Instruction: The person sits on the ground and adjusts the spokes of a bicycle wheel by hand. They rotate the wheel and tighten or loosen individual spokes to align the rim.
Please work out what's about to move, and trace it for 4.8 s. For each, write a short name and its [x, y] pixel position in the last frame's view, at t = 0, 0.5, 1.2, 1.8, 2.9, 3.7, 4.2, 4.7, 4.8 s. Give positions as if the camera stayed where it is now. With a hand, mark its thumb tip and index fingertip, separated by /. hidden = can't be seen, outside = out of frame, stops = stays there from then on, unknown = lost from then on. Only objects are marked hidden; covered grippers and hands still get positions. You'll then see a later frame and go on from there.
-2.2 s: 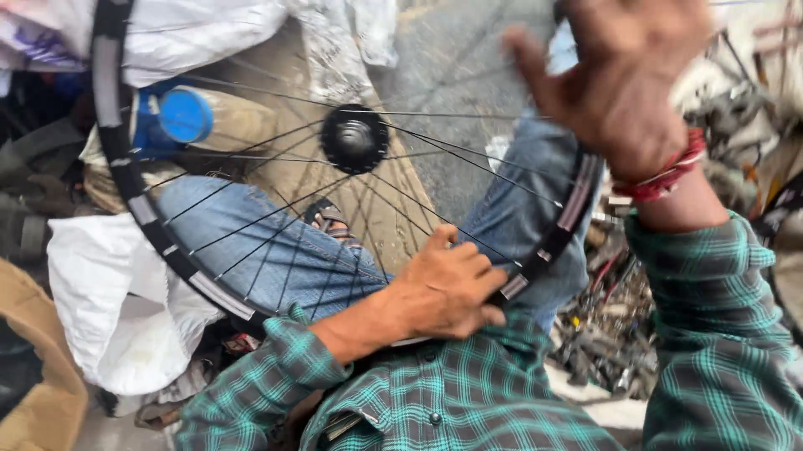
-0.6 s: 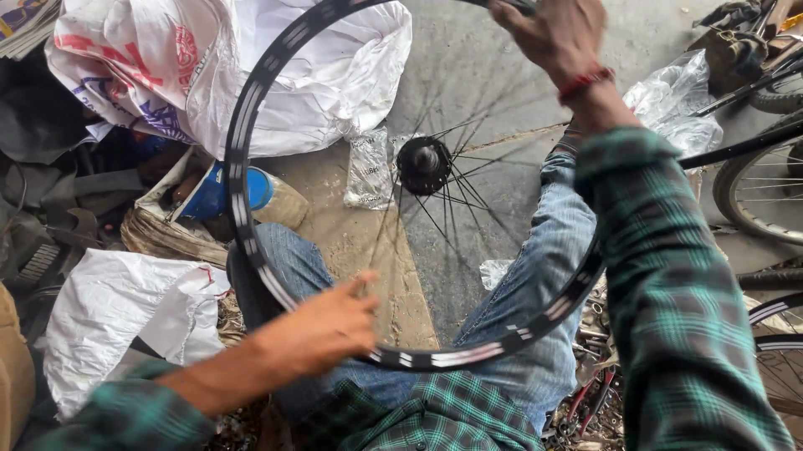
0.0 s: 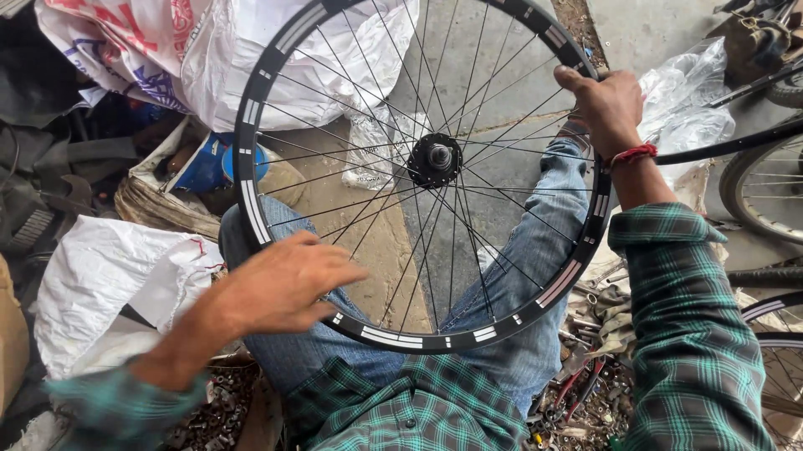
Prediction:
black spoked bicycle wheel: [433, 160] [408, 174] [397, 173] [402, 175] [409, 180] stops
thin loose black spoke: hidden hidden [612, 19] [583, 31] hidden hidden hidden hidden hidden
left hand: [336, 313]/[360, 279] [419, 231]/[406, 199] [433, 225]/[433, 211] [439, 225]/[441, 207] [431, 232]/[437, 226] [423, 238]/[428, 231] [423, 243]/[417, 232] [425, 246]/[434, 234] [426, 247]/[435, 236]
right hand: [560, 76]/[577, 102] [554, 53]/[566, 71] [560, 36]/[577, 51] [537, 42]/[558, 70] [530, 55]/[549, 80] [429, 276]/[441, 240] [438, 276]/[454, 252] [473, 274]/[487, 242] [493, 254]/[504, 222]

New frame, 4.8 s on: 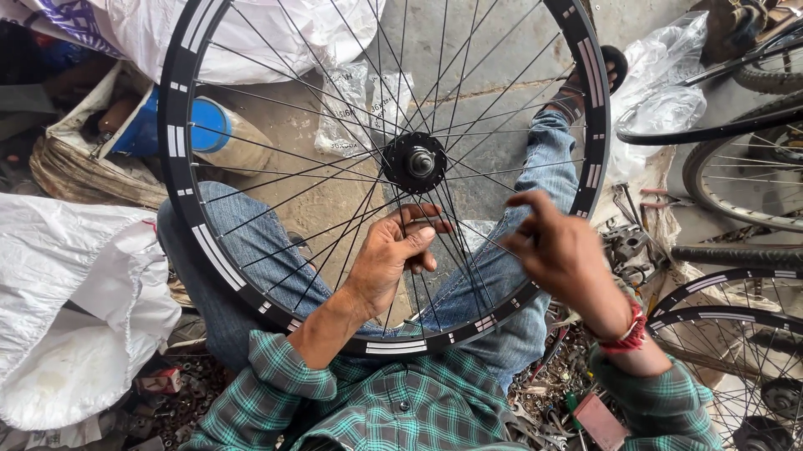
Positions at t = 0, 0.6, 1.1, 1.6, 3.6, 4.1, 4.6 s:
black spoked bicycle wheel: [410, 160] [410, 163] [411, 163] [410, 163] [406, 152] [413, 158] [400, 179]
left hand: [429, 232]/[437, 218] [427, 231]/[438, 220] [428, 234]/[437, 220] [438, 248]/[441, 218] [429, 253]/[410, 211] [458, 261]/[455, 234] [462, 318]/[457, 286]
right hand: [500, 237]/[512, 202] [477, 248]/[478, 235] [477, 255]/[475, 256] [473, 265]/[476, 240] unknown

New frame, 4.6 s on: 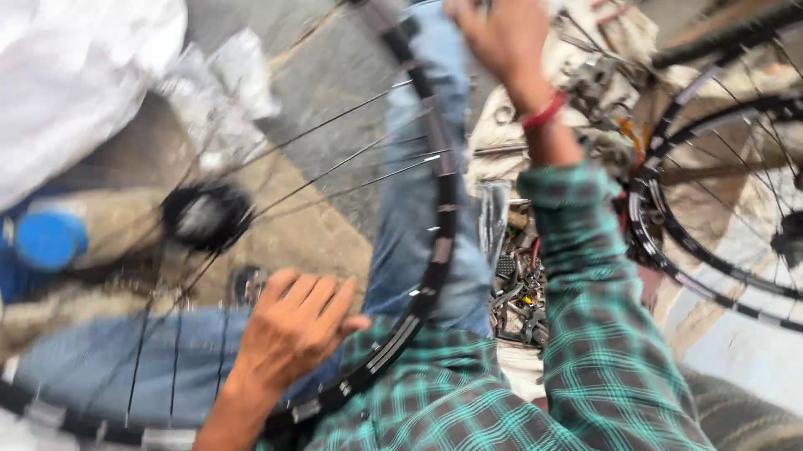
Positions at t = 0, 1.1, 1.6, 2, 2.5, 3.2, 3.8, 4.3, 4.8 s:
black spoked bicycle wheel: [207, 215] [231, 222] [218, 225] [216, 225] [216, 230] [219, 225] [236, 232] [234, 248] [234, 248]
thin loose black spoke: hidden hidden hidden hidden hidden hidden hidden [406, 301] [414, 276]
left hand: [365, 316]/[347, 284] [389, 323]/[366, 307] [385, 324]/[363, 307] [383, 324]/[369, 309] [378, 329]/[370, 317] [280, 272]/[317, 262] [310, 282]/[327, 267] [305, 298]/[317, 298] [308, 301]/[320, 292]
right hand: [454, 6]/outside [451, 143]/[450, 137] [454, 152]/[453, 147] [452, 151]/[452, 147] [447, 154]/[448, 150] [418, 263]/[389, 272] [326, 314]/[306, 313] [339, 318]/[319, 295] [332, 314]/[347, 310]

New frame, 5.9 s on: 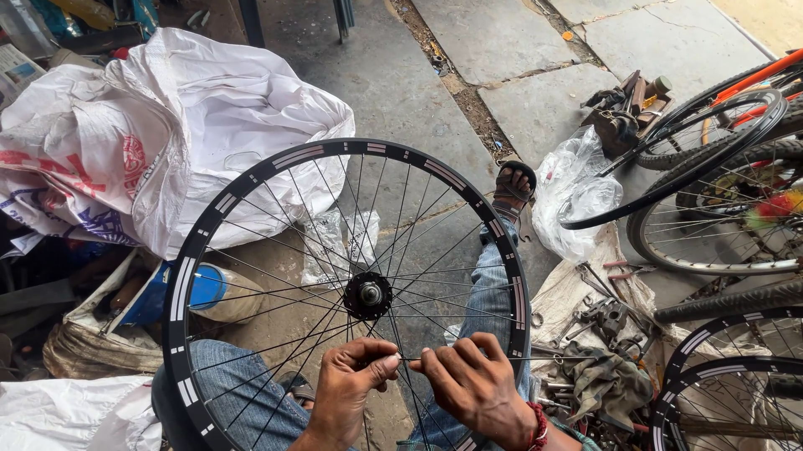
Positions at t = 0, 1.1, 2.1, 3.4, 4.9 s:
black spoked bicycle wheel: [365, 296] [365, 296] [361, 280] [342, 271] [332, 270]
left hand: [396, 361]/[397, 354] [377, 355]/[381, 344] [373, 342]/[385, 344] [444, 367]/[426, 370] [431, 361]/[421, 367]
right hand: [424, 365]/[423, 350] [416, 375]/[414, 352] [503, 236]/[522, 232] [499, 228]/[499, 230] [477, 400]/[480, 391]

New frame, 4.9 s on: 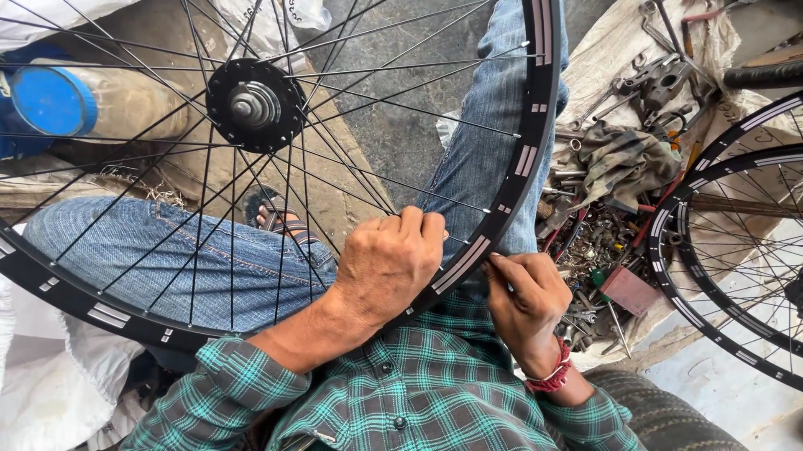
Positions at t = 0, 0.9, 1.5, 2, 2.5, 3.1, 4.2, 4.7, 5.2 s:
left hand: [432, 226]/[417, 236] [443, 225]/[419, 235] [440, 228]/[420, 235] [444, 238]/[447, 226] [475, 257]/[510, 234] [479, 258]/[520, 229] stops
right hand: [490, 263]/[495, 256] [490, 262]/[497, 257] [487, 265]/[496, 259] [492, 263]/[499, 255] [504, 268]/[502, 257] [497, 268]/[505, 255] [515, 267]/[511, 260] [498, 263]/[511, 258] [499, 261]/[506, 256]

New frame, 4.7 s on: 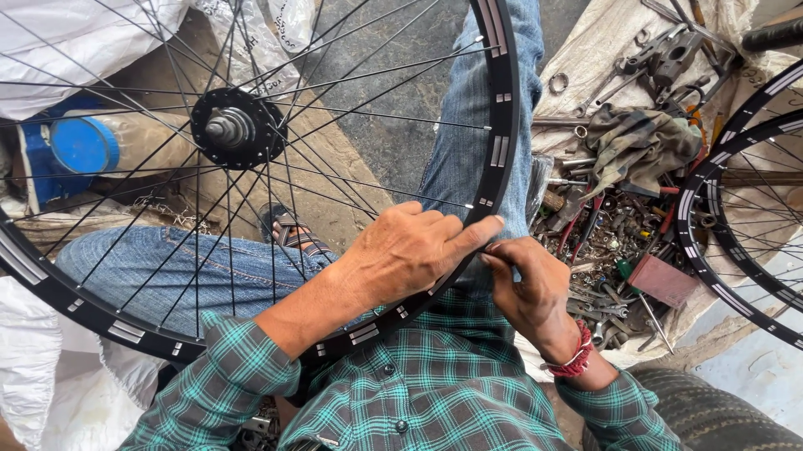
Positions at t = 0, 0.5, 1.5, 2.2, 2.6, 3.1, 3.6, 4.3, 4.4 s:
left hand: [465, 249]/[497, 216] [464, 249]/[501, 215] [458, 249]/[496, 216] [467, 247]/[493, 217] [458, 244]/[493, 206] [468, 240]/[491, 200] [461, 238]/[482, 200] [461, 241]/[475, 214] [457, 241]/[475, 215]
right hand: [488, 255]/[499, 249] [489, 253]/[493, 247] [503, 264]/[487, 245] [492, 262]/[492, 250] [515, 267]/[508, 258] [512, 265]/[508, 258] [511, 267]/[507, 258] [504, 265]/[504, 257] [503, 267]/[509, 260]

